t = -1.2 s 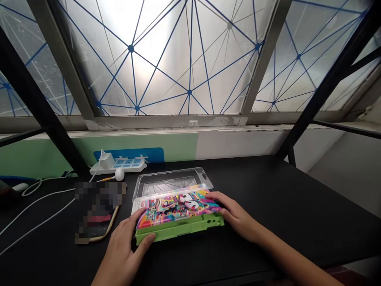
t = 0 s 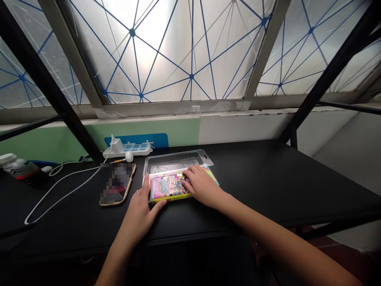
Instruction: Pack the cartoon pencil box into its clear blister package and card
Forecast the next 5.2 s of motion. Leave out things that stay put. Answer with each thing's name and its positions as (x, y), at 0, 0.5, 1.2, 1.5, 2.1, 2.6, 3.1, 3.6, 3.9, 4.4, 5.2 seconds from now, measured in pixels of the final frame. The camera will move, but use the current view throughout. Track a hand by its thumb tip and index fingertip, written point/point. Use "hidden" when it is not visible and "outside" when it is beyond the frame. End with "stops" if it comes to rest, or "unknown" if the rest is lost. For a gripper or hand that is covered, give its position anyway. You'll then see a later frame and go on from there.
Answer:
green cartoon pencil box: (178, 186) (177, 187) (181, 188) (184, 187) (183, 184) (183, 167) (176, 159) (179, 164) (181, 159) (177, 162) (176, 162)
printed cartoon backing card: (177, 172) (177, 172) (177, 172) (177, 172) (177, 172) (177, 172) (177, 172) (177, 172) (179, 186) (202, 194) (201, 194)
left hand: (162, 198)/(147, 174) (162, 199)/(148, 174) (146, 188)/(156, 184) (156, 198)/(154, 181) (147, 192)/(151, 178) (163, 185)/(156, 167) (158, 168)/(156, 158) (172, 164)/(171, 155) (179, 160)/(175, 153) (177, 163)/(175, 155) (176, 164)/(173, 156)
right hand: (183, 182)/(182, 177) (178, 178)/(181, 177) (186, 194)/(190, 198) (216, 200)/(217, 170) (211, 189)/(206, 181) (206, 173)/(208, 157) (194, 159)/(196, 153) (183, 179)/(183, 174) (175, 201)/(174, 178) (197, 197)/(198, 184) (192, 170)/(202, 173)

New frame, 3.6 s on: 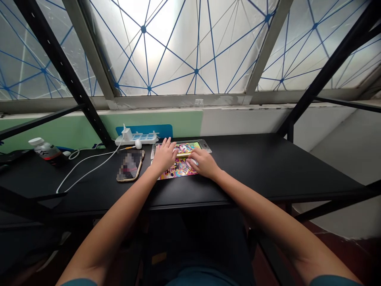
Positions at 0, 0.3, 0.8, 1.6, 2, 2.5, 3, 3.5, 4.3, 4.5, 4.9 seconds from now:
green cartoon pencil box: (183, 149) (185, 147) (181, 148) (181, 149) (181, 151) (182, 152) (184, 153) (185, 154) (192, 153) (187, 153) (189, 149)
printed cartoon backing card: (181, 168) (183, 166) (200, 170) (197, 165) (220, 149) (229, 151) (230, 151) (226, 152) (225, 152) (220, 150) (192, 149)
clear plastic blister shell: (183, 151) (185, 148) (181, 150) (181, 150) (181, 152) (182, 153) (184, 153) (185, 155) (193, 154) (188, 153) hidden
left hand: (177, 149)/(176, 142) (183, 147)/(179, 141) (181, 149)/(180, 143) (181, 150)/(178, 143) (181, 151)/(179, 145) (182, 153)/(181, 146) (182, 153)/(181, 147) (184, 153)/(183, 147) (171, 136)/(178, 139) (166, 134)/(175, 138) (160, 133)/(171, 137)
right hand: (187, 161)/(186, 158) (179, 178)/(178, 161) (198, 175)/(199, 166) (194, 154)/(203, 157) (213, 141)/(218, 146) (211, 146)/(215, 151) (212, 146)/(215, 150) (209, 146)/(212, 150) (214, 153)/(213, 148) (202, 152)/(202, 147) (171, 153)/(173, 147)

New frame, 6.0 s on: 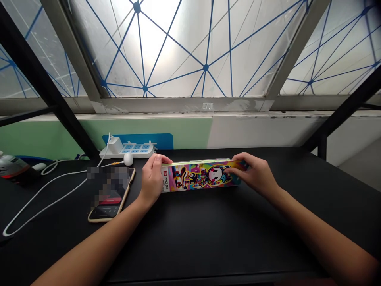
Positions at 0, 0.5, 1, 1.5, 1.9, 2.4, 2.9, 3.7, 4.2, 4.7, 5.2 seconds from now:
green cartoon pencil box: (199, 162) (198, 178) (195, 178) (198, 179) (197, 177) hidden hidden hidden hidden hidden (182, 181)
printed cartoon backing card: (201, 176) (198, 189) (196, 193) (197, 164) (194, 170) (195, 179) (196, 179) (193, 178) (199, 177) (219, 178) (223, 174)
clear plastic blister shell: hidden (198, 180) (195, 181) (198, 181) (197, 179) hidden hidden hidden hidden (158, 170) (180, 180)
left hand: (159, 155)/(169, 162) (177, 176)/(177, 175) (184, 192)/(186, 169) (192, 185)/(190, 158) (183, 182)/(182, 174) (195, 198)/(189, 172) (193, 193)/(186, 167) (181, 195)/(183, 165) (181, 195)/(183, 165) (189, 196)/(186, 166) (191, 194)/(186, 163)
right hand: (226, 168)/(233, 164) (225, 186)/(215, 170) (216, 188)/(211, 176) (220, 182)/(223, 164) (220, 185)/(217, 175) (208, 200)/(197, 181) (201, 203)/(194, 179) (179, 210)/(169, 180) (212, 205)/(199, 177) (202, 202)/(195, 176) (202, 190)/(190, 175)

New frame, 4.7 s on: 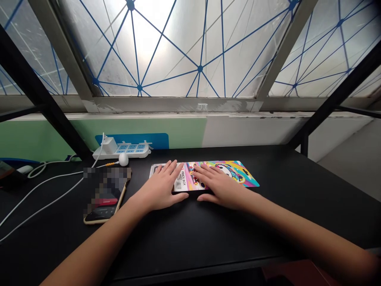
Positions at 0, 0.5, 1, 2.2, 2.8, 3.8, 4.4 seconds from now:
green cartoon pencil box: hidden (178, 180) (180, 171) (183, 171) (185, 169) (193, 204) (196, 204)
printed cartoon backing card: (214, 176) (223, 174) (262, 178) (186, 179) stops
clear plastic blister shell: (155, 169) (177, 178) (182, 171) (187, 165) stops
left hand: (186, 194)/(182, 165) (188, 192)/(182, 162) (179, 182)/(173, 164) (177, 174)/(173, 163) (175, 171)/(172, 157) (167, 222)/(160, 191) (169, 225)/(150, 185)
right hand: (198, 199)/(191, 174) (198, 188)/(186, 173) (241, 179)/(225, 169) (197, 170)/(197, 163) (199, 172)/(200, 161) (220, 221)/(214, 195) (225, 177)/(220, 178)

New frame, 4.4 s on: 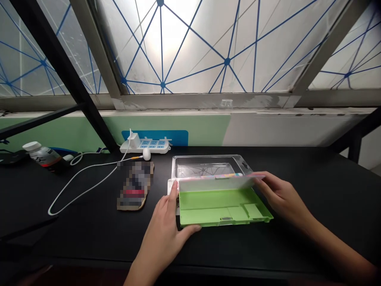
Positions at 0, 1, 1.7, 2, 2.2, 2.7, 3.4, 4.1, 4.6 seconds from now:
green cartoon pencil box: (221, 205) (211, 196) (212, 194) (216, 194) (216, 196) (214, 196) (215, 156) (206, 164) (205, 164)
printed cartoon backing card: (174, 188) (174, 188) (174, 188) (174, 188) (174, 188) (174, 188) (174, 188) (174, 188) (215, 187)
left hand: (193, 222)/(174, 182) (190, 213)/(182, 183) (188, 212)/(183, 185) (188, 213)/(182, 186) (186, 214)/(183, 186) (175, 205)/(175, 188) (196, 171)/(189, 150) (199, 181)/(191, 161) (196, 177)/(189, 163)
right hand: (254, 180)/(247, 181) (219, 197)/(214, 185) (219, 185)/(212, 183) (244, 238)/(233, 223) (259, 225)/(253, 193) (252, 201)/(249, 186) (240, 165)/(240, 148) (227, 182)/(221, 163) (214, 220)/(199, 188)

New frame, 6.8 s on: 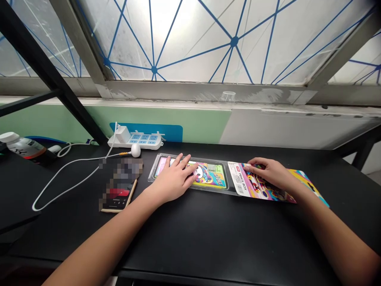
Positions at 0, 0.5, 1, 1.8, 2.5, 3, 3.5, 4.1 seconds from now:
green cartoon pencil box: (196, 174) (196, 174) (197, 174) (196, 175) (198, 174) (211, 182) (213, 180) hidden
printed cartoon backing card: (275, 184) (281, 182) (281, 185) (283, 192) (280, 187) (272, 191) (265, 189) (226, 182)
clear plastic blister shell: (196, 176) (196, 175) (197, 176) (196, 177) (198, 176) (212, 184) (214, 183) hidden
left hand: (196, 176)/(198, 165) (196, 176)/(198, 164) (196, 176)/(198, 165) (197, 177)/(199, 166) (197, 177)/(199, 166) (208, 176)/(211, 168) (188, 161)/(192, 152) (178, 159)/(178, 148)
right hand: (243, 166)/(246, 169) (245, 165)/(249, 165) (246, 167)/(250, 168) (246, 173)/(246, 178) (245, 165)/(247, 169) (237, 168)/(240, 173) (240, 175)/(235, 164) (213, 164)/(215, 155)

